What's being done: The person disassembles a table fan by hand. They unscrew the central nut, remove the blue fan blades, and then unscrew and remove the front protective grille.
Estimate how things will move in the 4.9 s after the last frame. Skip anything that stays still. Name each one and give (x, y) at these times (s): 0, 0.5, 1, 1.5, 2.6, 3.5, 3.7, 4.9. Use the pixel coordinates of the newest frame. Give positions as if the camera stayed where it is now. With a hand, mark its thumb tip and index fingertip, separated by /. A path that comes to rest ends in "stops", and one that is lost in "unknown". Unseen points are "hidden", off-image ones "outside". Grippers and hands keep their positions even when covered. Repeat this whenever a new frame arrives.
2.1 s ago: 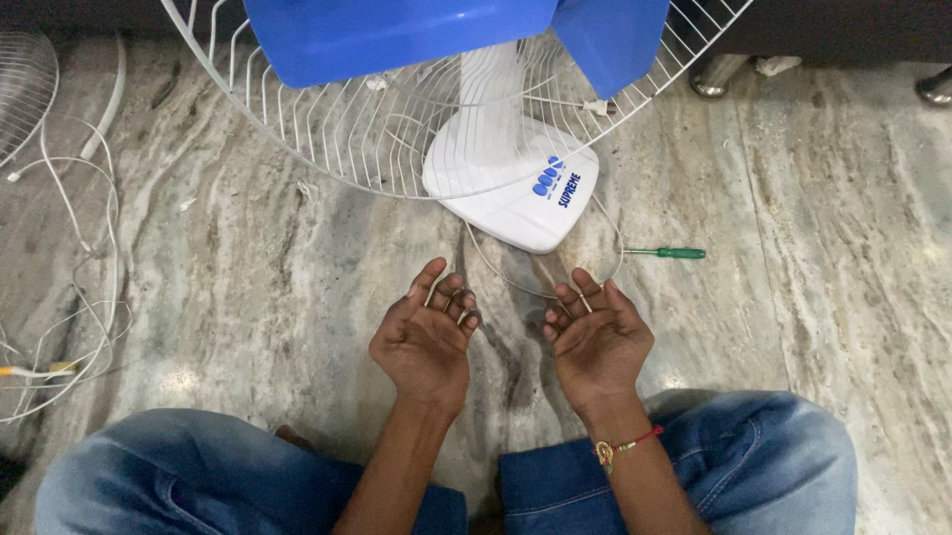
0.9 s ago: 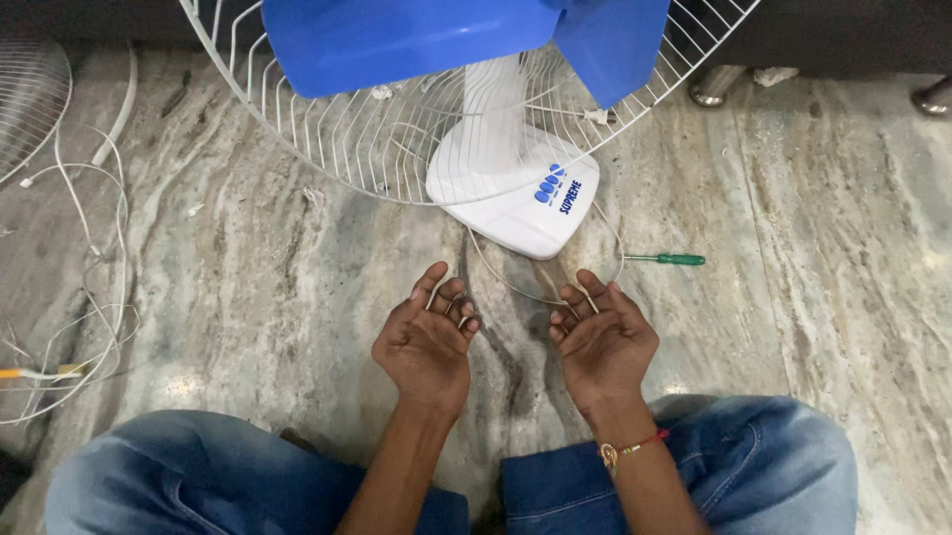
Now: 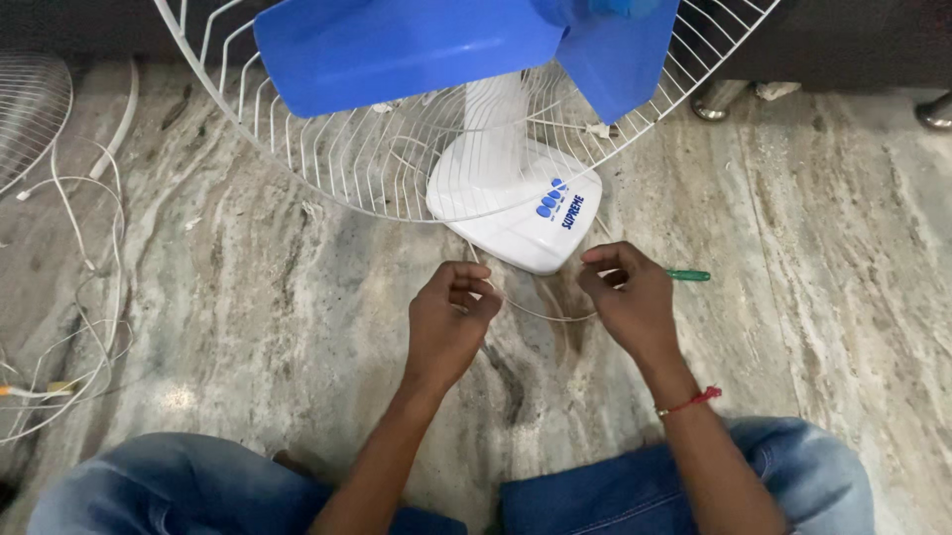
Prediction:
green-handled screwdriver: (680, 275) (680, 275) (680, 275) (697, 289) hidden (705, 267) stops
white table fan with wire grille: (498, 114) (498, 114) (498, 114) (498, 114) (489, 66) (489, 65) (486, 77) (489, 50)
blue three-blade propeller: (562, 18) (562, 18) (562, 18) (562, 18) outside outside outside (530, 12)
left hand: (493, 299)/(486, 275) (486, 316)/(480, 278) (496, 363)/(502, 305) (497, 365)/(498, 310) (520, 291)/(485, 224) (521, 284)/(484, 237) (523, 278)/(485, 239) (493, 293)/(450, 243)
right hand: (585, 273)/(588, 263) (677, 283)/(687, 265) (684, 297)/(688, 249) (695, 308)/(702, 302) (570, 198)/(605, 147) (566, 212)/(596, 170) (556, 197)/(578, 168) (526, 244)/(562, 227)

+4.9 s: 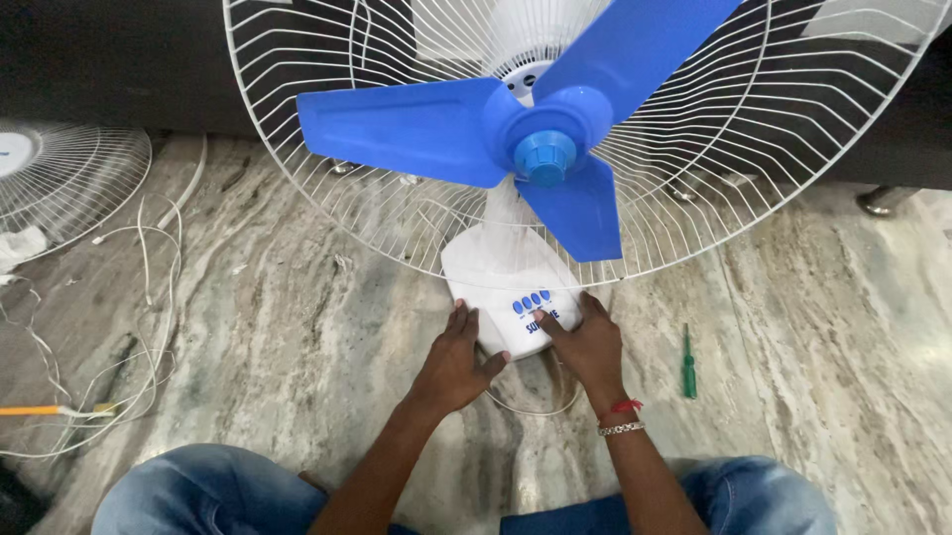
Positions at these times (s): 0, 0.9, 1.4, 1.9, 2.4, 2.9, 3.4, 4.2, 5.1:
white table fan with wire grille: (513, 171) (533, 29) (533, 29) (533, 29) (533, 29) (533, 29) (527, 43) (536, 73) (523, 89)
blue three-blade propeller: (543, 137) (542, 119) (542, 119) (542, 119) (542, 119) (547, 116) (565, 120) (571, 135) (564, 138)
light blue ribbed central nut: (544, 158) (544, 158) (544, 158) (544, 158) (544, 158) (544, 152) (569, 150) (574, 162) (568, 151)
left hand: (505, 357)/(467, 310) (474, 285)/(469, 268) (403, 154)/(380, 108) (361, 95)/(321, 6) (373, 119)/(307, 30) (335, 123)/(273, 53) (364, 140)/(325, 102) (388, 194)/(364, 172) (383, 194)/(362, 174)
right hand: (534, 315)/(565, 301) (581, 305)/(603, 298) (594, 291)/(613, 297) (545, 197)/(597, 146) (504, 191)/(545, 116) (523, 137)/(552, 105) (552, 137)/(580, 107) (548, 146)/(589, 147) (562, 172)/(555, 131)

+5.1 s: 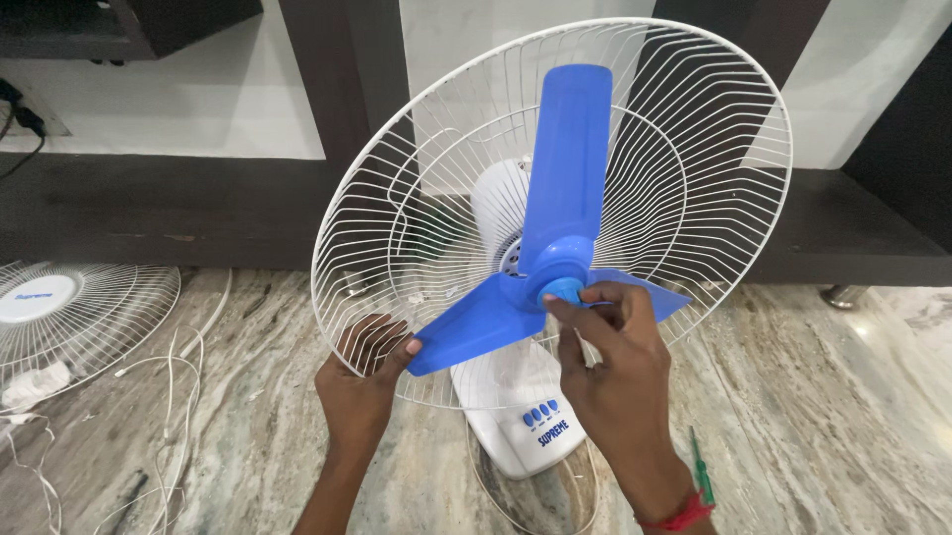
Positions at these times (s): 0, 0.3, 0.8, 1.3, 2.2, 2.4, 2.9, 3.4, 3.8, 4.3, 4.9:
right hand: (563, 331)/(554, 304) (555, 320)/(585, 296) (552, 324)/(567, 299) (560, 337)/(553, 306) (560, 320)/(588, 290) (563, 313)/(583, 300) (555, 326)/(555, 303) (554, 316)/(574, 292) (557, 324)/(552, 306) (555, 321)/(577, 294) (558, 318)/(585, 294)

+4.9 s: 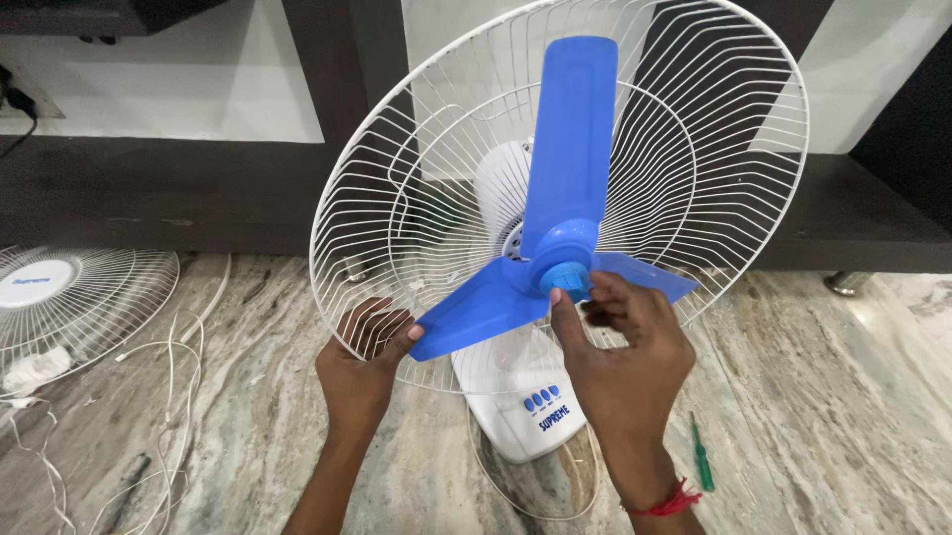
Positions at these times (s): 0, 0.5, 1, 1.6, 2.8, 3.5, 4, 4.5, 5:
right hand: (561, 300)/(589, 275) (564, 318)/(552, 287) (557, 307)/(563, 281) (551, 294)/(576, 273) (568, 303)/(582, 277) (561, 299)/(585, 278) (562, 322)/(548, 303) (556, 313)/(561, 286) (558, 304)/(580, 278)

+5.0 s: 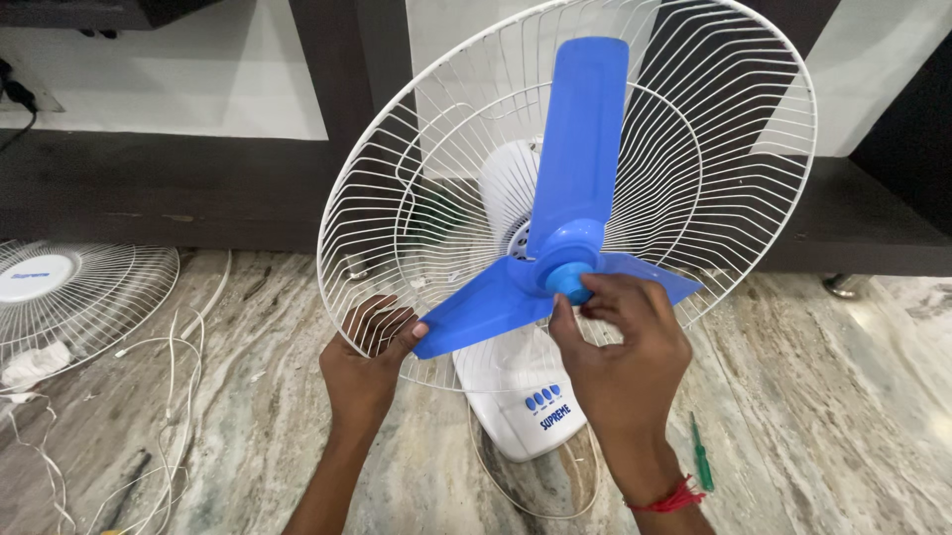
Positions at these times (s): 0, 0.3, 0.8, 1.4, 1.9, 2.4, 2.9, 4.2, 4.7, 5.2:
right hand: (562, 300)/(584, 275) (562, 309)/(575, 285) (561, 298)/(581, 278) (567, 287)/(585, 282) (566, 298)/(579, 274) (568, 316)/(541, 289) (551, 300)/(562, 260) (598, 274)/(579, 281) (551, 287)/(588, 249) (547, 293)/(598, 262)

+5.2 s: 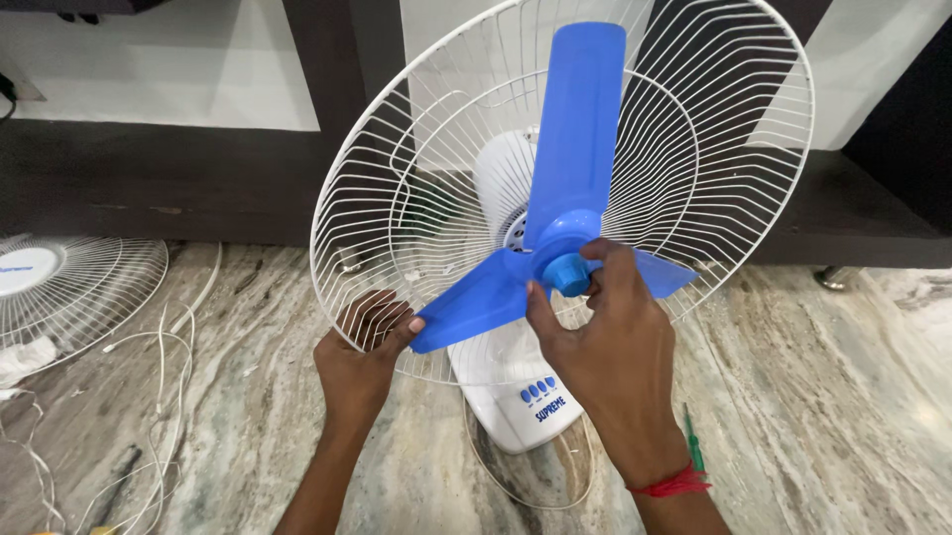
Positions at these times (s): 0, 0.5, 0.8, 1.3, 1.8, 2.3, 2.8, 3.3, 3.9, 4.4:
left hand: (415, 321)/(393, 299) (414, 323)/(390, 299) (416, 322)/(392, 302) (428, 338)/(312, 320) (432, 333)/(419, 327) stops
right hand: (541, 287)/(593, 255) (579, 265)/(564, 318) (548, 279)/(603, 267) (606, 263)/(585, 269) (552, 287)/(596, 273) (578, 276)/(595, 317) (566, 288)/(598, 296) (560, 295)/(605, 269) (595, 276)/(591, 284) (581, 262)/(571, 312)

